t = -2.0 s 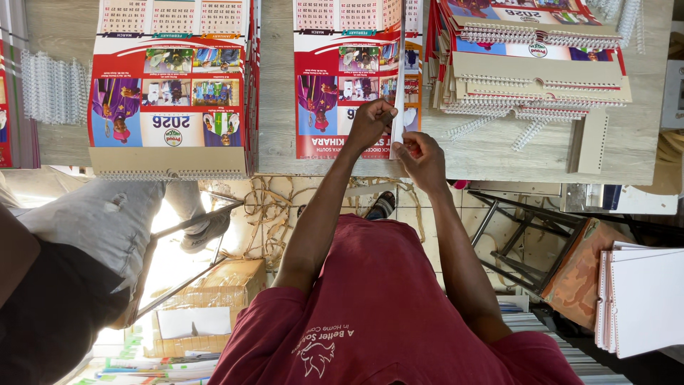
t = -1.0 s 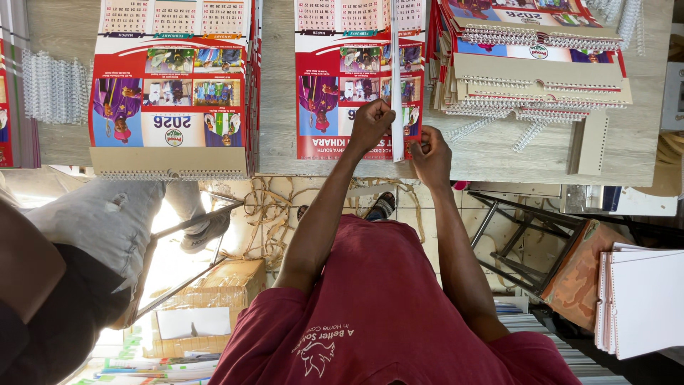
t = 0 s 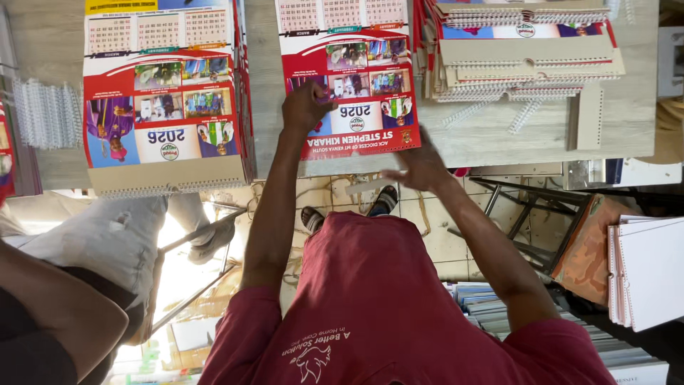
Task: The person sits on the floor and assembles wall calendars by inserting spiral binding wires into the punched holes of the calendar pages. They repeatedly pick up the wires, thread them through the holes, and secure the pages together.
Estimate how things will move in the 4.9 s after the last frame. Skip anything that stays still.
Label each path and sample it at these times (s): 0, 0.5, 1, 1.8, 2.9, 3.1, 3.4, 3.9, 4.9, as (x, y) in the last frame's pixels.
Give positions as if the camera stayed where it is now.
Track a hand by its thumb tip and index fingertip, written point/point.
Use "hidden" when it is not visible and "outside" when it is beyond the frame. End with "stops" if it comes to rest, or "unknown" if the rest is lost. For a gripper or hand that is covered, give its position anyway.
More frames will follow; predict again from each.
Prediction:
red 2026 calendar page set: (348, 71) (340, 68) (344, 76) (341, 83) (343, 88) stops
punched cardboard strip: (590, 118) (590, 118) (590, 118) (590, 106) (361, 143) (360, 156) stops
left hand: (333, 106)/(320, 99) (322, 102)/(316, 95) (306, 163)/(311, 165) (305, 171)/(308, 169) stops
right hand: (377, 177)/(380, 135) (313, 188)/(319, 143) (334, 207)/(342, 162) (576, 109)/(595, 119) (393, 167)/(397, 143) (395, 169)/(394, 146) (391, 170)/(389, 145) (388, 171)/(384, 146) (416, 157)/(425, 148)

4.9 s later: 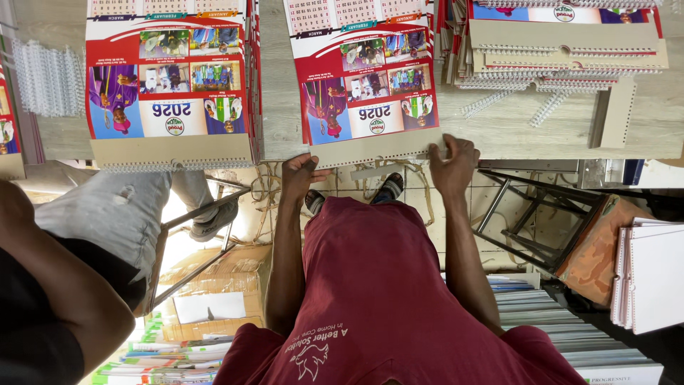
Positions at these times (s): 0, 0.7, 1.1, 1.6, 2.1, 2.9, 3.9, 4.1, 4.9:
white spiral binding wire: hidden hidden hidden hidden (485, 111) (490, 115) (336, 170) (342, 164) (347, 158)
left hand: (314, 157)/(321, 157) (316, 158)/(322, 158) (317, 157)/(323, 155) (317, 159)/(323, 158) (316, 157)/(323, 157) (317, 158)/(323, 157) (322, 159)/(326, 156) (329, 164)/(327, 154) (230, 148)/(251, 145)
right hand: (434, 147)/(444, 138) (496, 117)/(490, 96) (510, 122)/(507, 115) (483, 130)/(526, 106) (483, 115)/(491, 109) (498, 134)/(498, 127) (329, 166)/(331, 164) (330, 166)/(344, 172) (373, 146)/(378, 159)

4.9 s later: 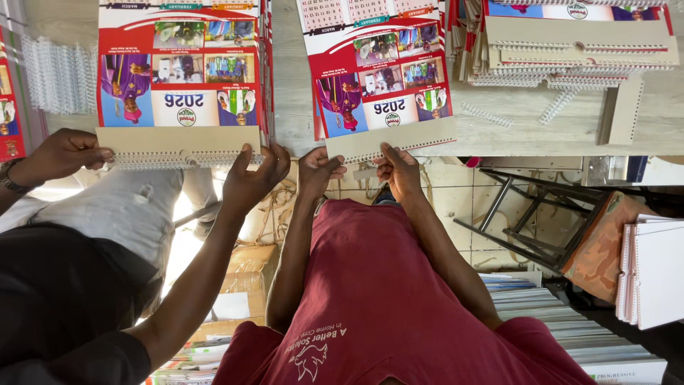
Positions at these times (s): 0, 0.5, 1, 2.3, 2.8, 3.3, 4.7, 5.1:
punched cardboard strip: (390, 140) (376, 139) (371, 138) stops
white spiral binding wire: (358, 158) (340, 152) (334, 152) stops
white spiral binding wire: (486, 115) (486, 115) (496, 102) (483, 112) (490, 128) (519, 111) (504, 119) (495, 111)
left hand: (243, 148)/(263, 146) (242, 160)/(264, 158) (350, 149)/(355, 153) (344, 147)/(349, 152) stops
right hand: (383, 146)/(388, 159) (378, 145)/(376, 163) (502, 109)/(502, 112) (477, 128)/(495, 114) (481, 129)/(490, 117) (520, 123)/(525, 113) (497, 124)/(508, 119) (485, 111)/(492, 115)

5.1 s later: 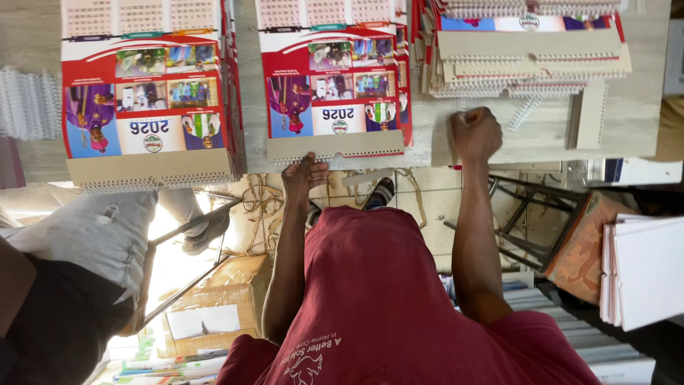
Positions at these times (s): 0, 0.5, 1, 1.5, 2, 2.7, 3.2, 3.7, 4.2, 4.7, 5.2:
red 2026 calendar page set: (331, 73) (330, 72) (330, 77) (332, 78) (332, 71) (332, 68) (331, 69) (330, 73) (331, 72) (334, 72) (407, 8)
punched cardboard strip: (336, 147) (334, 142) (335, 143) (337, 145) (338, 141) (336, 140) (334, 144) (332, 145) (335, 143) (341, 148) (415, 107)
white spiral binding wire: (300, 160) (298, 155) (299, 156) (303, 159) (302, 155) (299, 153) (297, 156) (297, 156) (299, 155) (305, 161) (363, 133)
white spiral binding wire: (466, 115) (459, 128) (368, 152) (366, 153) (368, 153) (373, 151) (369, 155) (368, 155) (370, 153) (374, 156) (463, 122)
left hand: (312, 152)/(316, 161) (325, 150)/(327, 155) (330, 149)/(336, 154) (332, 153)/(338, 155) (353, 153)/(346, 157) (352, 150)/(348, 157) (351, 153)/(349, 154) (352, 150)/(345, 159) (352, 150)/(341, 158) (308, 153)/(313, 158) (341, 128)/(346, 134)
right hand: (456, 116)/(464, 119) (462, 137)/(455, 126) (356, 152)/(352, 150) (356, 154)/(356, 154) (354, 151)/(366, 163) (371, 147)/(370, 157) (394, 141)/(393, 159) (396, 132)/(392, 151) (395, 137)/(392, 161) (381, 149)/(381, 162) (479, 109)/(470, 125)

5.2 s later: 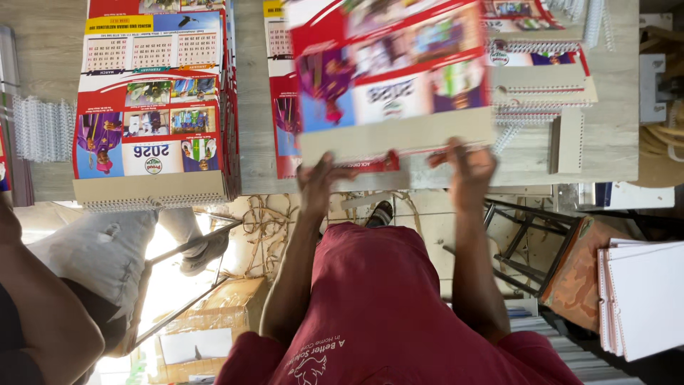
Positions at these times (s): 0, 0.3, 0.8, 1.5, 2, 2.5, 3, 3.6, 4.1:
red 2026 calendar page set: (387, 48) outside outside (484, 30) stops
red 2026 calendar page set: (289, 118) (289, 118) (289, 118) (330, 91) stops
punched cardboard strip: (397, 135) (512, 34) (500, 27) (495, 39) stops
white spiral binding wire: (351, 158) (468, 46) (466, 40) (456, 49) stops
white spiral binding wire: (440, 149) (552, 52) (532, 39) (539, 47) stops
left hand: (329, 153)/(334, 159) (442, 28)/(440, 48) (445, 24)/(435, 46) (375, 145)/(363, 159) (376, 132)/(373, 135) (382, 121)/(375, 117) (374, 119)/(374, 121) (309, 130)/(302, 114) (312, 128)/(302, 113)
right hand: (453, 136)/(446, 152) (567, 40)/(587, 46) (553, 21)/(583, 21) (390, 165)/(397, 166) (374, 169)/(379, 170) (376, 170)/(382, 175) (381, 168)/(391, 176) (368, 199)/(373, 163) (292, 206)/(294, 168)

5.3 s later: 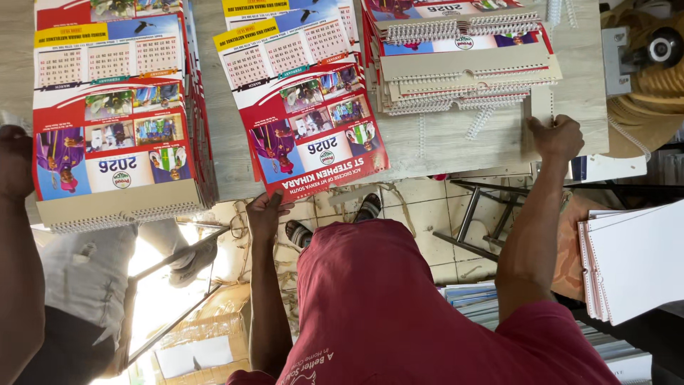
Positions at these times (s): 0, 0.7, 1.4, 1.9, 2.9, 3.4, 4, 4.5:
punched cardboard strip: (542, 112) (370, 155) (325, 179) (321, 180) (325, 180) (327, 177) stops
white spiral binding wire: (422, 136) (422, 136) (422, 136) (422, 136) (364, 157) (284, 202) (284, 200) (296, 193)
left hand: (281, 190)/(287, 192) (282, 189)/(287, 192) (266, 185)/(276, 196) (267, 187)/(277, 193) (271, 190)/(279, 193) (270, 189)/(278, 191) (279, 196)/(279, 188) (173, 194)/(195, 186)
right hand: (529, 119)/(549, 136) (415, 183)/(422, 149) (349, 193)/(339, 161) (339, 194)/(334, 162) (374, 174)/(361, 146) (285, 204)/(278, 201) (280, 207)/(280, 205) (298, 188)/(300, 196)

